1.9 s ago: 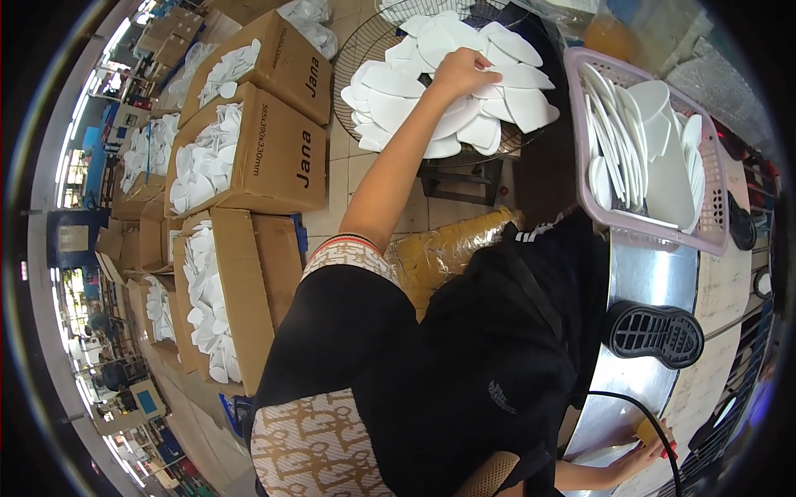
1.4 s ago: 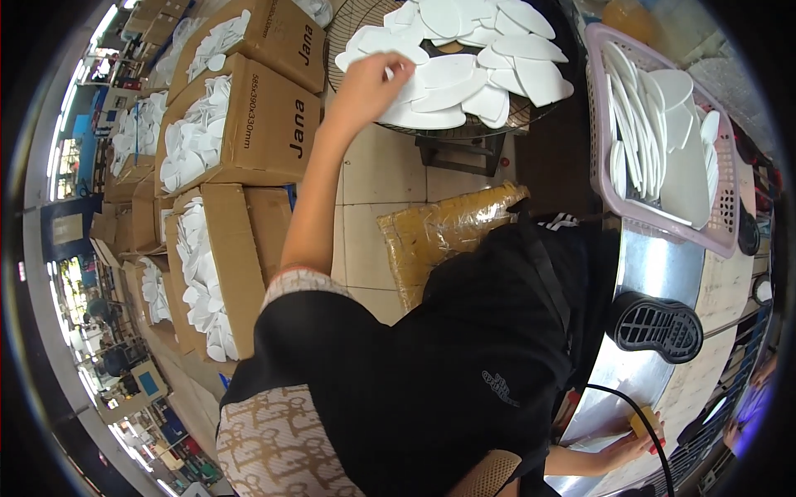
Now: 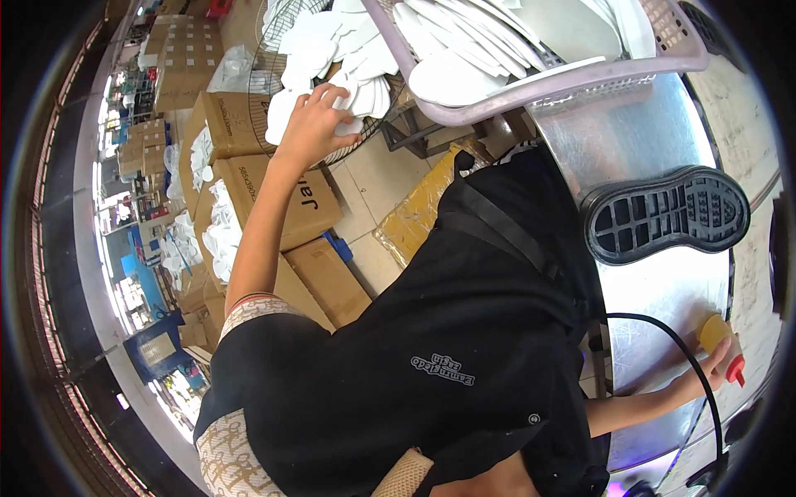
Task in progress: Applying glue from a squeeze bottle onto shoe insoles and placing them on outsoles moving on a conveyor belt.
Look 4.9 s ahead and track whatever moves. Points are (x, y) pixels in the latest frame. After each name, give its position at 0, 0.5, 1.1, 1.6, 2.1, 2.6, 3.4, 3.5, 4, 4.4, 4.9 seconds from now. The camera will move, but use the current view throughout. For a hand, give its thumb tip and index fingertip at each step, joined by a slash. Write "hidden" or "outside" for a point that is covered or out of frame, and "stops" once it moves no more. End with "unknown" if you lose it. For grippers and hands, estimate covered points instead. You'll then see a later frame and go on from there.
glue squeeze bottle with red cap: (720, 344) (717, 342) (712, 349) (729, 334) hidden hidden (740, 342) (740, 347) (737, 362) stops
white foam insole pad: (338, 109) (318, 114) (735, 242) (729, 207) (738, 187) (710, 228) (715, 220) (714, 217) (712, 211) stops
left hand: (353, 136)/(348, 121) (324, 118)/(319, 114) (757, 214)/(761, 207) (744, 226)/(744, 199) (750, 141)/(763, 233) (728, 167)/(744, 234) (720, 240)/(732, 192) (711, 237)/(730, 194) (672, 208)/(705, 197) (691, 201)/(719, 197) (624, 256)/(665, 209)
right hand: (726, 338)/(734, 338) (722, 337)/(732, 334) (702, 333)/(722, 336) (714, 336)/(731, 338) unknown

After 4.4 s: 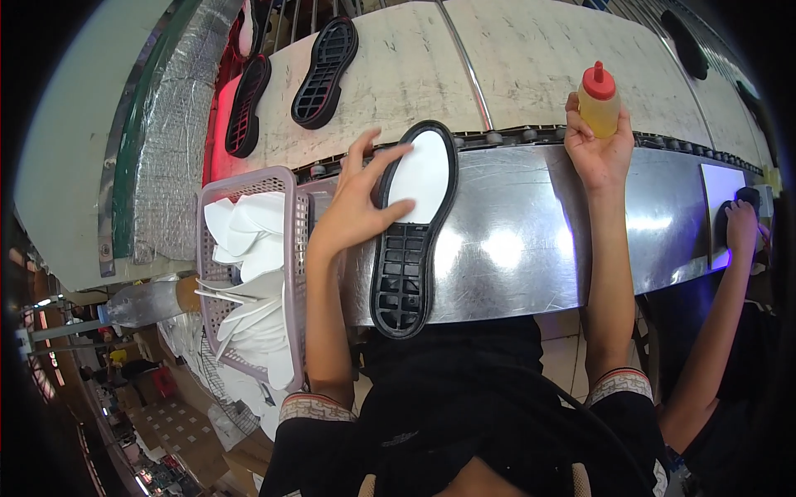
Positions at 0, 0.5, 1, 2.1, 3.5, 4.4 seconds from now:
glue squeeze bottle with red cap: (598, 104) (601, 109) (586, 101) (564, 90) (558, 106) (555, 114)
black rubber outsole: (412, 230) (415, 224) (444, 55) (492, 46) stops
white foam insole pad: (419, 178) (418, 181) (440, 23) hidden hidden hidden
white foam insole pad: hidden hidden hidden (307, 435) (310, 430) (415, 154)
left hand: (412, 201)/(412, 161) (432, 296)/(408, 241) (465, 74)/(441, 45) (302, 432)/(304, 427) (316, 433)/(310, 427) (400, 142)/(386, 135)
right hand: (617, 102)/(592, 82) (616, 111)/(596, 96) (602, 108)/(584, 92) (575, 87)/(541, 100) (560, 95)/(527, 111) (591, 96)/(562, 94)

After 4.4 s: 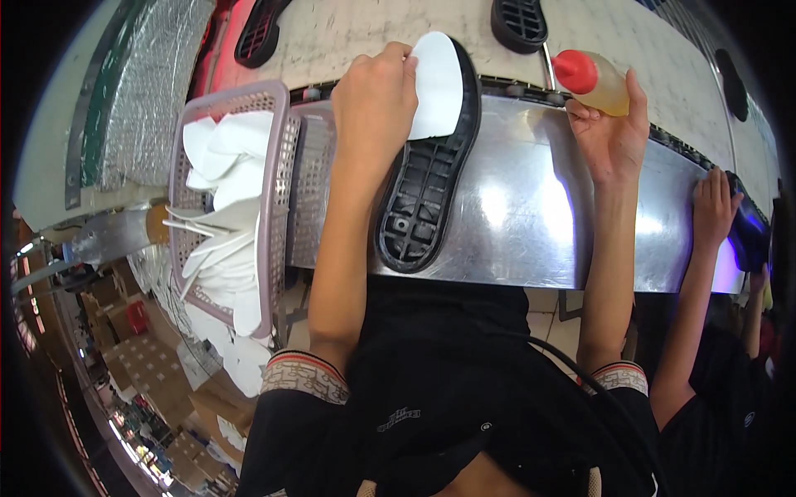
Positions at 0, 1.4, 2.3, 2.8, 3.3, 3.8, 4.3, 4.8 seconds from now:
glue squeeze bottle with red cap: (593, 82) (578, 48) (588, 82) (596, 86) (595, 78) (598, 76) (589, 91) (600, 46)
black rubber outsole: (429, 159) (429, 159) (429, 159) (429, 159) (429, 159) (420, 115) outside outside
white foam insole pad: (433, 84) (398, 202) (450, 94) (450, 88) (425, 87) (431, 42) outside outside
left hand: (419, 69)/(404, 59) (399, 139)/(439, 98) (455, 102)/(411, 69) (453, 110)/(419, 76) (436, 127)/(423, 66) (450, 206)/(447, 155) outside (568, 63)/(572, 68)
right hand: (635, 77)/(605, 65) (619, 40)/(600, 28) (623, 69)/(591, 56) (628, 77)/(594, 59) (628, 73)/(597, 59) (627, 68)/(599, 56) (619, 86)/(591, 69) (630, 65)/(601, 50)

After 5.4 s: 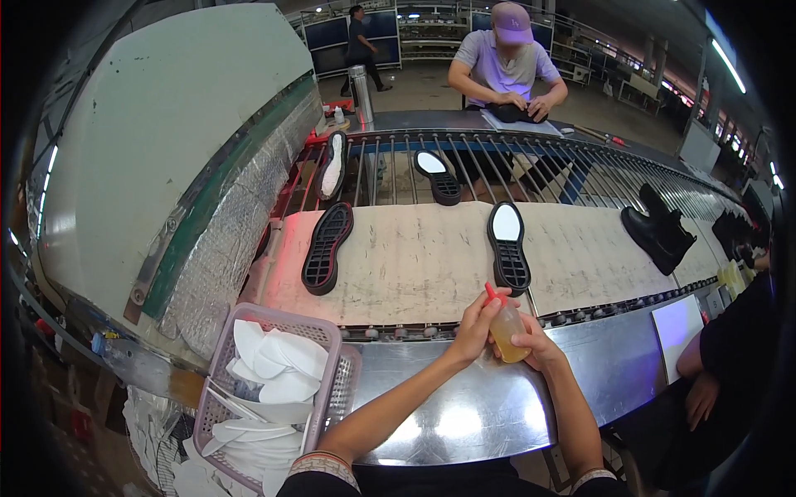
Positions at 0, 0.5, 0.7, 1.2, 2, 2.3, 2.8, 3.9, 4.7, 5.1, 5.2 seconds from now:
glue squeeze bottle with red cap: (506, 328) (509, 323) (508, 324) (493, 320) (515, 318) (549, 326) (542, 334) (549, 336) (495, 343) stops
left hand: (494, 296)/(507, 289) (510, 288)/(519, 289) (513, 293)/(517, 290) (497, 290)/(494, 295) (493, 273)/(514, 285) (520, 299)/(535, 288) (540, 316)/(548, 307) (543, 324)/(557, 309) (493, 325)/(518, 337) (509, 355)/(516, 344) (512, 354)/(517, 345)
right hand: (513, 336)/(497, 313) (501, 333)/(495, 320) (493, 335)/(493, 314) (482, 330)/(493, 312) (506, 327)/(505, 314) (576, 321)/(523, 326) (567, 342)/(508, 332) (583, 324)/(528, 352) (514, 325)/(493, 298) (504, 327)/(492, 307) (504, 327)/(492, 309)

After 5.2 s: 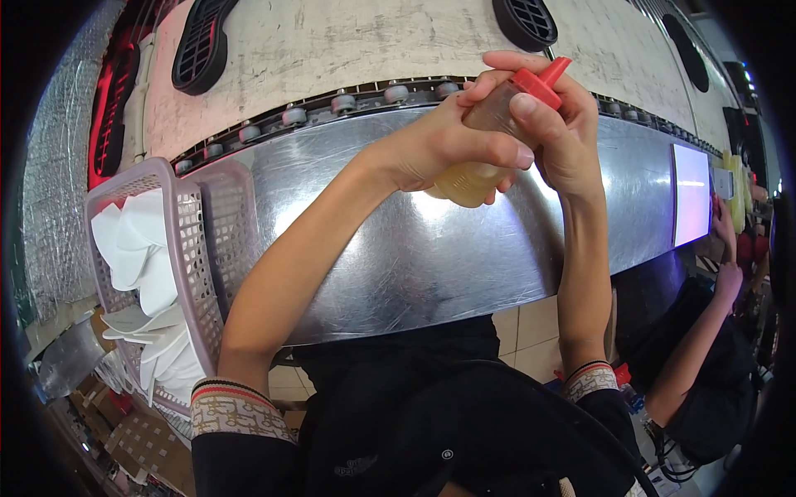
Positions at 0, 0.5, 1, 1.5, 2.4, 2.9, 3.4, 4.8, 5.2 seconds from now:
glue squeeze bottle with red cap: (494, 137) (513, 119) (482, 129) (493, 132) hidden hidden hidden hidden hidden
left hand: (534, 159)/(533, 137) (537, 171)/(535, 137) (526, 137)/(522, 135) (534, 148)/(520, 137) unknown
right hand: (515, 99)/(485, 60) (504, 78)/(503, 53) (518, 79)/(487, 42) (534, 77)/(500, 57) unknown

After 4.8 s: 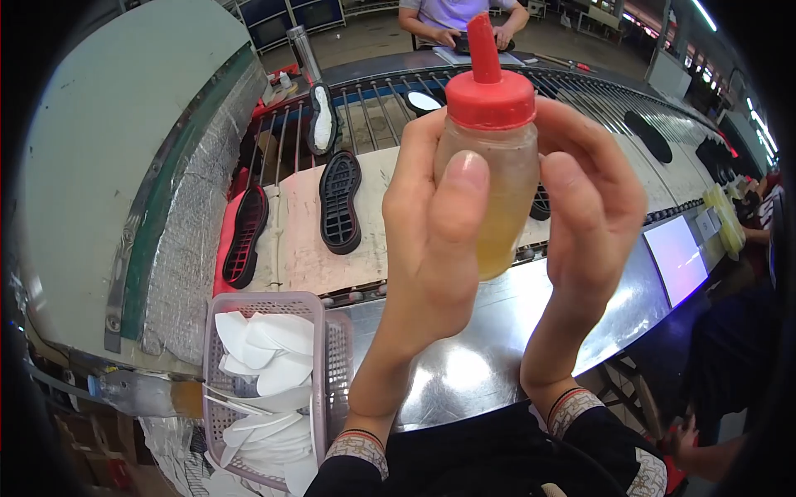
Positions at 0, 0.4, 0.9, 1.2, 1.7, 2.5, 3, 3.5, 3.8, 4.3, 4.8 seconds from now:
glue squeeze bottle with red cap: (486, 176) (478, 159) (496, 164) (479, 157) (478, 144) (471, 144) (447, 144) (455, 159) (446, 166) (433, 169) (447, 164)
left hand: (464, 147)/(488, 115) (507, 177)/(444, 84) (518, 189)/(450, 81) (541, 182)/(478, 96) (514, 173)/(455, 107) (509, 167)/(459, 107) (466, 138)/(458, 114) (452, 128)/(471, 131) (427, 124)/(474, 134) (365, 117)/(469, 128) (421, 128)/(446, 120)
right hand: (559, 184)/(520, 95) (558, 173)/(540, 125) (577, 173)/(524, 135) (598, 159)/(551, 129) (602, 144)/(571, 118) (559, 134)/(523, 116) (515, 129)/(484, 136) (518, 133)/(488, 142) (524, 134)/(491, 142) (544, 137)/(518, 151) (517, 142)/(489, 127)

